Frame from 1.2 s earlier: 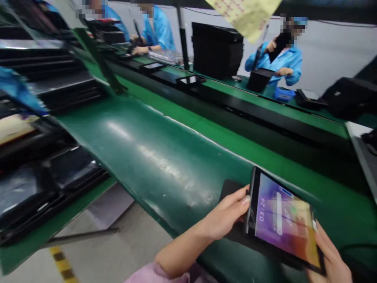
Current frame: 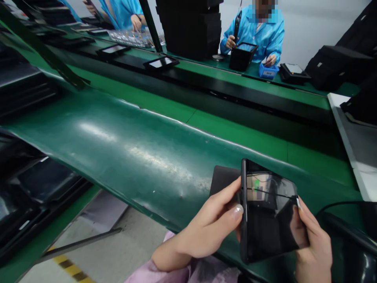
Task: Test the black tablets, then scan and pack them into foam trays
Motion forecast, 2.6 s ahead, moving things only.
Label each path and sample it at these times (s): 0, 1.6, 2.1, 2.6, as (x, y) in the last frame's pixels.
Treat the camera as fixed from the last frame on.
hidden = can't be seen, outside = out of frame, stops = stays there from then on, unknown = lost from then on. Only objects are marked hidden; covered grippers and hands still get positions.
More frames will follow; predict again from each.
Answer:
black tablet: (273, 211) hidden (233, 228) (253, 217)

